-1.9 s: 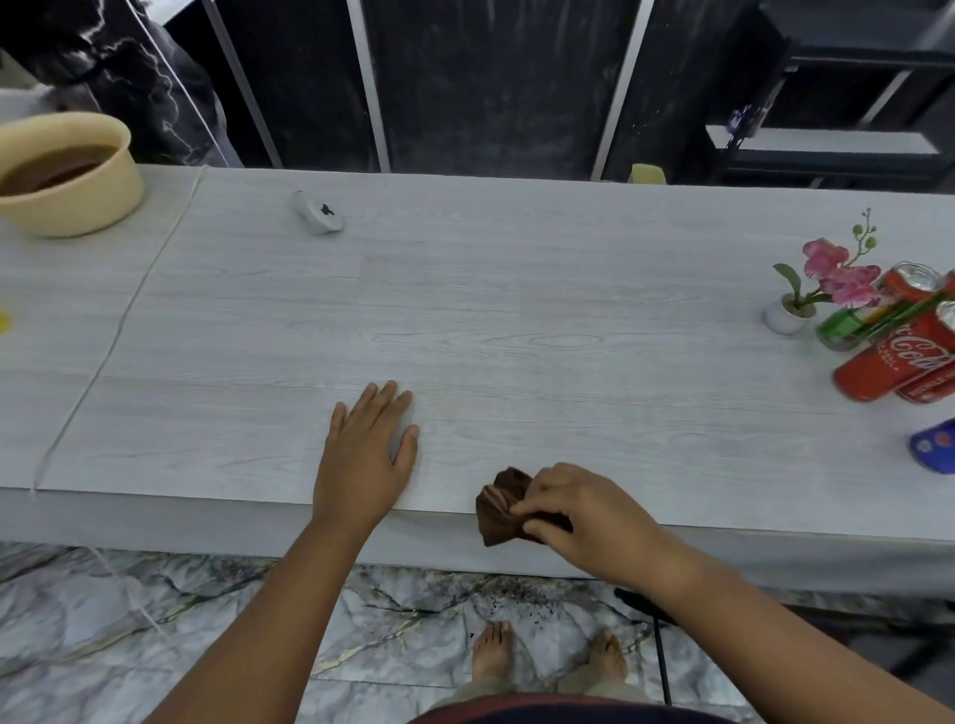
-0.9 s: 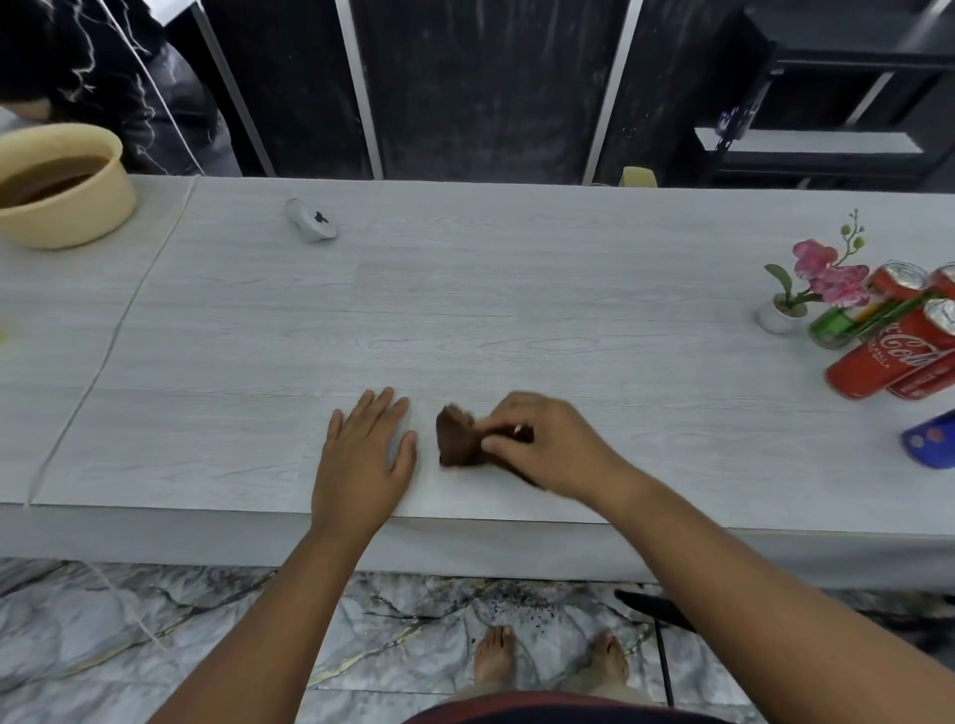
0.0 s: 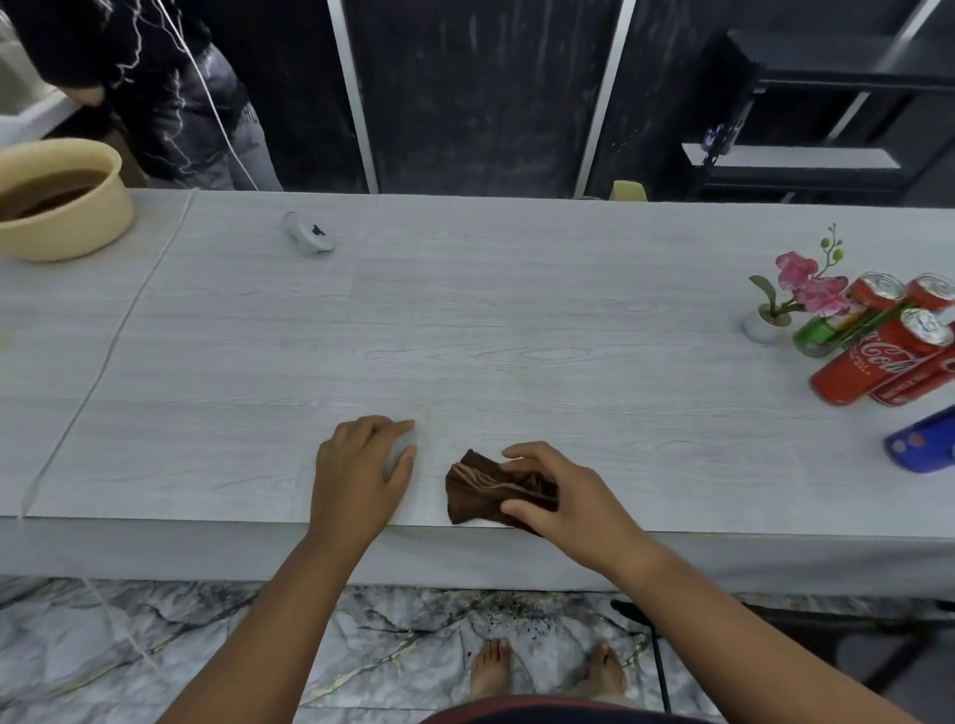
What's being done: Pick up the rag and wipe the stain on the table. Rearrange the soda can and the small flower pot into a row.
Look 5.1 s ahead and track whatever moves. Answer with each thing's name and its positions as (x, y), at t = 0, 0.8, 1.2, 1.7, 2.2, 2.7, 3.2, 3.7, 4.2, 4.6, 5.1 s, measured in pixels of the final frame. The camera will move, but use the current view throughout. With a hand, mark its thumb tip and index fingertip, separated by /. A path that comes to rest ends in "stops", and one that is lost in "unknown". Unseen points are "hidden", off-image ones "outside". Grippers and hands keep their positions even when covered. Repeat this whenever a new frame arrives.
brown rag: (489, 490) (536, 508) (675, 507) outside outside outside outside outside outside hidden hidden
blue Pepsi can: (922, 442) (922, 442) (922, 442) (922, 442) (922, 442) (922, 442) (922, 442) (922, 442) (922, 442) (922, 442) outside
left hand: (408, 447)/(406, 422) (503, 518)/(494, 490) (645, 509)/(632, 493) (921, 617)/(887, 600) outside outside outside (885, 580)/(876, 550) (786, 508)/(784, 482) (786, 467)/(788, 441) (884, 408)/(852, 344)
right hand: (505, 504)/(506, 458) (571, 524)/(566, 508) (721, 529)/(716, 518) outside outside outside outside outside (894, 569)/(931, 541) (895, 510)/outside (906, 452)/outside

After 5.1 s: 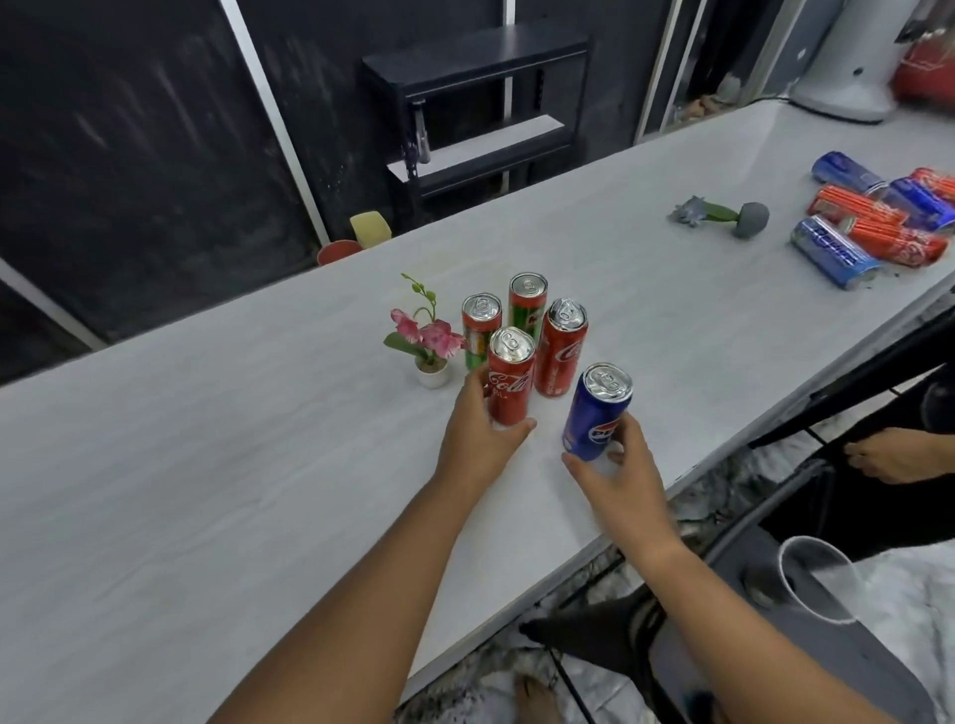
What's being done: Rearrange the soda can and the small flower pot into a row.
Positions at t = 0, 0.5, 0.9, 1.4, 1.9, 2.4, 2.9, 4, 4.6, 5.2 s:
red Coca-Cola can: (510, 376) (432, 416) (254, 483) (135, 520) stops
blue Pepsi can: (597, 412) (536, 422) (373, 456) (232, 471) (219, 473) stops
green and red can: (480, 328) (480, 328) (480, 328) (480, 328) (480, 328) (480, 328) (480, 328) (488, 337) (408, 448) (131, 616)
red Coca-Cola can: (561, 348) (561, 348) (561, 348) (561, 348) (561, 348) (561, 348) (561, 348) (560, 345) (509, 379) (314, 454)
left hand: (537, 417)/(493, 365) (460, 446)/(415, 408) (298, 506)/(248, 477) (191, 541)/(132, 525) (194, 539)/(127, 529) (205, 605)/(125, 587) (407, 554)/(402, 516) (501, 368)/(469, 345) (428, 478)/(395, 452) (189, 635)/(142, 613)
right hand: (565, 455)/(599, 410) (512, 468)/(542, 428) (365, 510)/(386, 455) (230, 528)/(260, 471) (213, 530)/(253, 471) (277, 548)/(306, 477) (451, 499)/(474, 456) (537, 383)/(572, 358) (491, 428)/(521, 396) (321, 507)/(346, 452)

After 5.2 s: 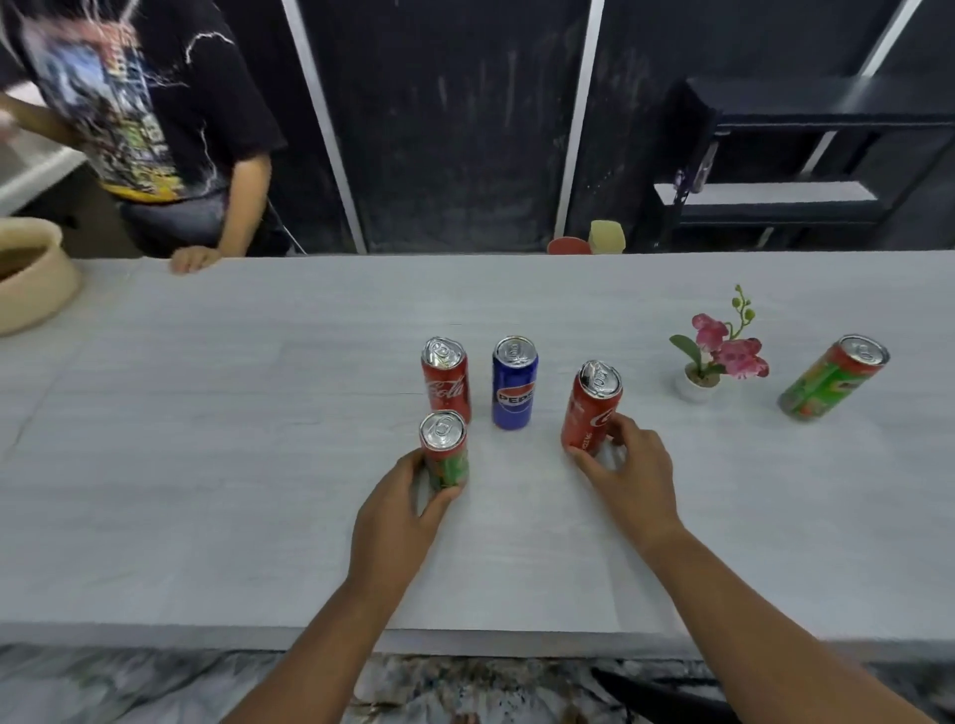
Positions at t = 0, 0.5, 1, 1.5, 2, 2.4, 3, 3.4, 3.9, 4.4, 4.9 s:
green and red can: (445, 451) (377, 394) (382, 388) stops
red Coca-Cola can: (591, 406) (575, 384) stops
green and red can: (833, 378) (833, 378) (833, 378) (833, 378) (833, 378) (833, 378) (833, 378) (833, 378) (836, 381) (738, 424) (641, 391)
left hand: (458, 489)/(434, 453) (396, 427)/(369, 401) (406, 430)/(377, 400) (403, 419)/(376, 396) (412, 425)/(375, 408) (417, 428)/(376, 409) (489, 505)/(476, 481) (575, 512)/(558, 486) (574, 512)/(557, 485) (567, 513)/(559, 484) (503, 512)/(496, 479)
right hand: (571, 451)/(603, 418) (556, 422)/(590, 396) (554, 418)/(588, 395) (555, 420)/(585, 396) (554, 421)/(589, 395) (554, 421)/(588, 395) (610, 489)/(632, 455) (760, 454)/(801, 431) (789, 401)/(814, 405) (694, 454)/(731, 453) (610, 423)/(641, 413)

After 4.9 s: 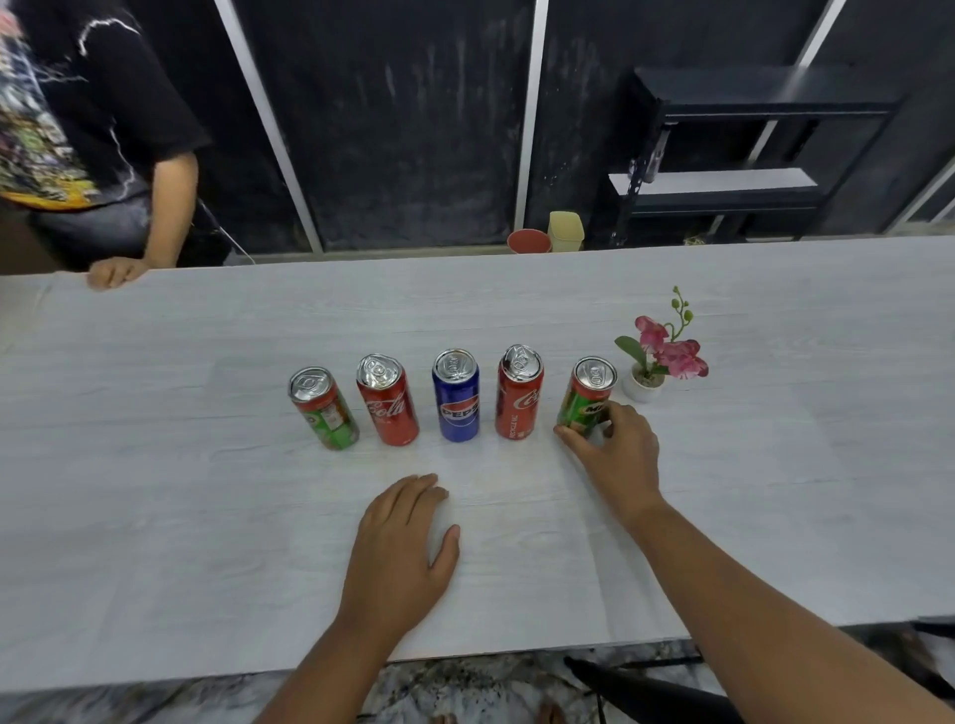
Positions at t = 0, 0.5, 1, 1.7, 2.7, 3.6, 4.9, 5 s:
small white pot with pink orchid: (649, 372) (649, 372) (649, 372) (646, 366) (602, 467) (461, 480) (449, 473) (448, 474)
left hand: (451, 529)/(445, 495) (452, 530)/(444, 495) (452, 530)/(444, 495) (452, 530)/(445, 495) (342, 553)/(332, 513) (333, 553)/(324, 516) stops
right hand: (558, 430)/(589, 416) (552, 425)/(585, 419) (588, 456)/(621, 423) (629, 387)/(652, 383) (580, 499)/(600, 490) (469, 509)/(489, 463) (441, 508)/(468, 470) (442, 508)/(468, 470)

